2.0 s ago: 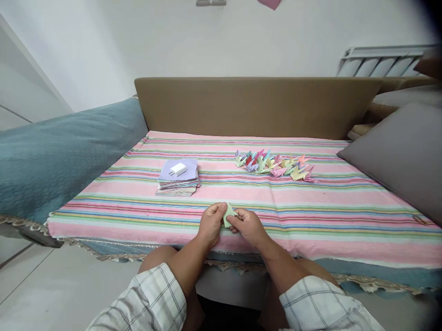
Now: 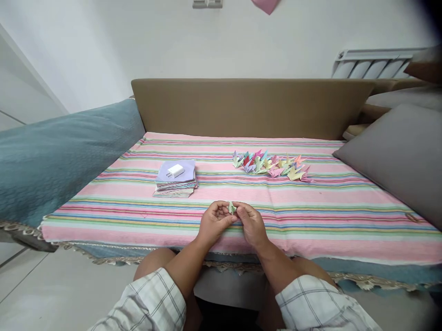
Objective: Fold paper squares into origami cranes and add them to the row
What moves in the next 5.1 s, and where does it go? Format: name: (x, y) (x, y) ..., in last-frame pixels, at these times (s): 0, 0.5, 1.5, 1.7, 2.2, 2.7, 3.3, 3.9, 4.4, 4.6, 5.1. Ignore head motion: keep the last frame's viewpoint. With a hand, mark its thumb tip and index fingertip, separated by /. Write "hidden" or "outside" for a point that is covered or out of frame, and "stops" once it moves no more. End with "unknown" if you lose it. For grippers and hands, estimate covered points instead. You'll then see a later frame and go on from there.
left hand: (236, 216)/(229, 206) (228, 206)/(227, 216) (231, 209)/(230, 213) (234, 210)/(230, 213) (231, 208)/(229, 216) (229, 206)/(230, 216) (224, 199)/(230, 208) (225, 199)/(226, 210) (224, 200)/(225, 211) stops
right hand: (238, 209)/(232, 205) (237, 208)/(235, 207) (236, 208)/(232, 207) (236, 207)/(232, 210) (233, 208)/(230, 211) (234, 207)/(232, 214) (237, 201)/(236, 208) (235, 200)/(235, 208) (235, 200)/(235, 204) (233, 204)/(236, 196) (238, 201)/(239, 195)

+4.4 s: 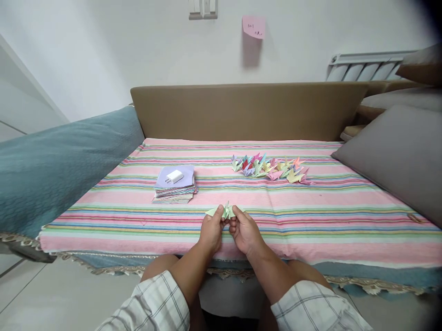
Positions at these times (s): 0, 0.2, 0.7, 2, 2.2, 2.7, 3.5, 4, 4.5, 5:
light green origami crane: (227, 212) (227, 214) (229, 213) (234, 202) (262, 182) (279, 178) stops
white USB charger: (174, 176) (174, 176) (174, 176) (174, 176) (174, 176) (174, 176) (174, 176) (174, 176) (174, 179) (158, 175)
left hand: (224, 205)/(225, 217) (224, 208)/(224, 217) (226, 208)/(226, 216) (219, 206)/(223, 213) (220, 208)/(225, 213) (226, 210)/(230, 217) (228, 211)/(230, 221) (199, 197)/(199, 195) (178, 181)/(167, 175) (163, 177)/(155, 175)
right hand: (234, 205)/(235, 209) (232, 210)/(235, 201) (237, 206)/(238, 199) (242, 198)/(241, 200) (268, 183)/(266, 184) (285, 177)/(284, 180) (287, 179)/(285, 181) (249, 195)/(247, 193) (193, 191)/(189, 189) (190, 188)/(191, 191)

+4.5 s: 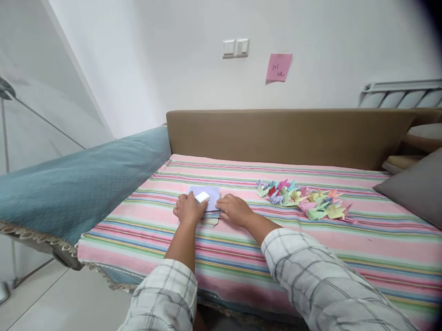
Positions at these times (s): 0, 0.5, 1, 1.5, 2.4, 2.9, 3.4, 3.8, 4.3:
white USB charger: (202, 197) (188, 192) (189, 190) (203, 194) stops
lavender paper square: (207, 198) (206, 200) (229, 181) (265, 238) (264, 245) (265, 238) (269, 251) (266, 242) (265, 243)
left hand: (206, 199)/(195, 192) (193, 195)/(186, 192) (195, 192)/(187, 189) (244, 243)/(249, 217) (242, 251)/(244, 242) (242, 241)/(234, 245) (247, 257)/(256, 246) (249, 252)/(248, 252) (243, 242)/(235, 248)
right hand: (220, 213)/(216, 209) (218, 209)/(218, 212) (247, 192)/(246, 191) (272, 260)/(268, 259) (287, 252)/(279, 243) (287, 247)/(286, 252) (279, 263)/(271, 248) (277, 254)/(278, 258) (280, 248)/(288, 257)

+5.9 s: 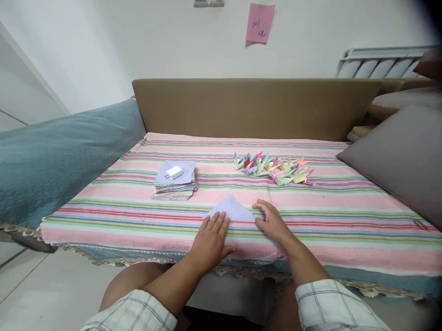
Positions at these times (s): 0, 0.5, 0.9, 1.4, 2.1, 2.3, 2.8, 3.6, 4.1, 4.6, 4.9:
lavender paper square: (231, 211) (230, 210) (231, 209) (232, 212) (236, 221) (235, 217) (234, 210) stops
left hand: (236, 249)/(231, 219) (211, 222)/(206, 214) (212, 217)/(212, 212) (221, 225)/(226, 215) (219, 226)/(227, 224) (217, 224)/(221, 220) (215, 215)/(211, 220) (243, 250)/(244, 223) (238, 250)/(240, 225) (218, 236)/(217, 222) (215, 218)/(211, 205)
right hand: (259, 219)/(252, 208) (258, 218)/(252, 208) (251, 220)/(252, 217) (253, 222)/(246, 222) (255, 224)/(245, 219) (256, 224)/(248, 219) (254, 216)/(255, 220) (250, 215)/(255, 212) (259, 215)/(257, 204) (261, 216)/(257, 206) (256, 217)/(254, 208)

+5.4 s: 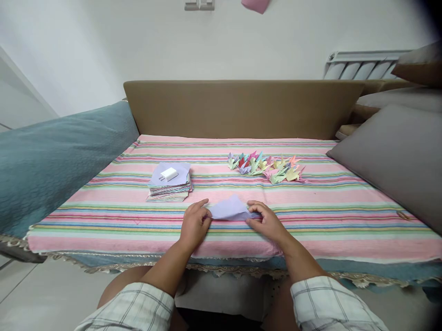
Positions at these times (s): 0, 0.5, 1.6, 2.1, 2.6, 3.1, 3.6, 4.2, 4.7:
lavender paper square: (229, 210) (231, 218) (233, 214) (229, 208) (228, 206) (228, 207) (228, 209) (231, 219) (232, 206)
left hand: (207, 217)/(210, 218) (207, 218)/(216, 217) (214, 225)/(220, 215) (215, 216)/(211, 220) (243, 250)/(246, 224) (227, 247)/(231, 224) (211, 220)/(208, 207) (205, 226)/(214, 223) (212, 216)/(213, 215)
right hand: (248, 218)/(247, 212) (251, 212)/(244, 209) (255, 223)/(244, 215) (249, 213)/(249, 216) (247, 212)/(253, 215) (251, 213)/(250, 210) (249, 216)/(249, 208) (259, 219)/(249, 218) (253, 213)/(251, 212)

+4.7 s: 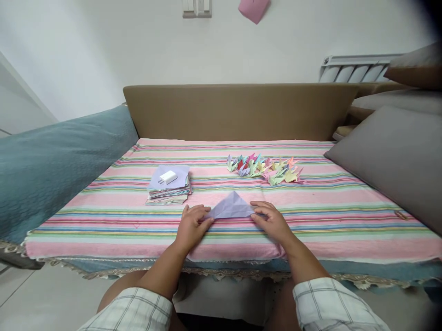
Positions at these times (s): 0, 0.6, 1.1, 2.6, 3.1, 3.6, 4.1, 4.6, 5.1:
lavender paper square: (232, 208) (227, 214) (226, 212) (231, 220) (228, 222) (234, 221) (231, 222) (230, 224) (229, 225)
left hand: (212, 218)/(213, 217) (214, 205)/(210, 211) (217, 214)/(216, 213) (219, 229)/(222, 218) (220, 225)/(223, 217) (221, 224)/(222, 220) (221, 224)/(222, 219) (219, 223)/(223, 217) (221, 220)/(222, 219)
right hand: (253, 215)/(251, 214) (247, 206)/(246, 201) (231, 222)/(227, 213) (229, 225)/(228, 219) (230, 224)/(229, 220) (256, 205)/(250, 193) (252, 209)/(239, 199) (247, 213)/(233, 209) (235, 222)/(230, 218)

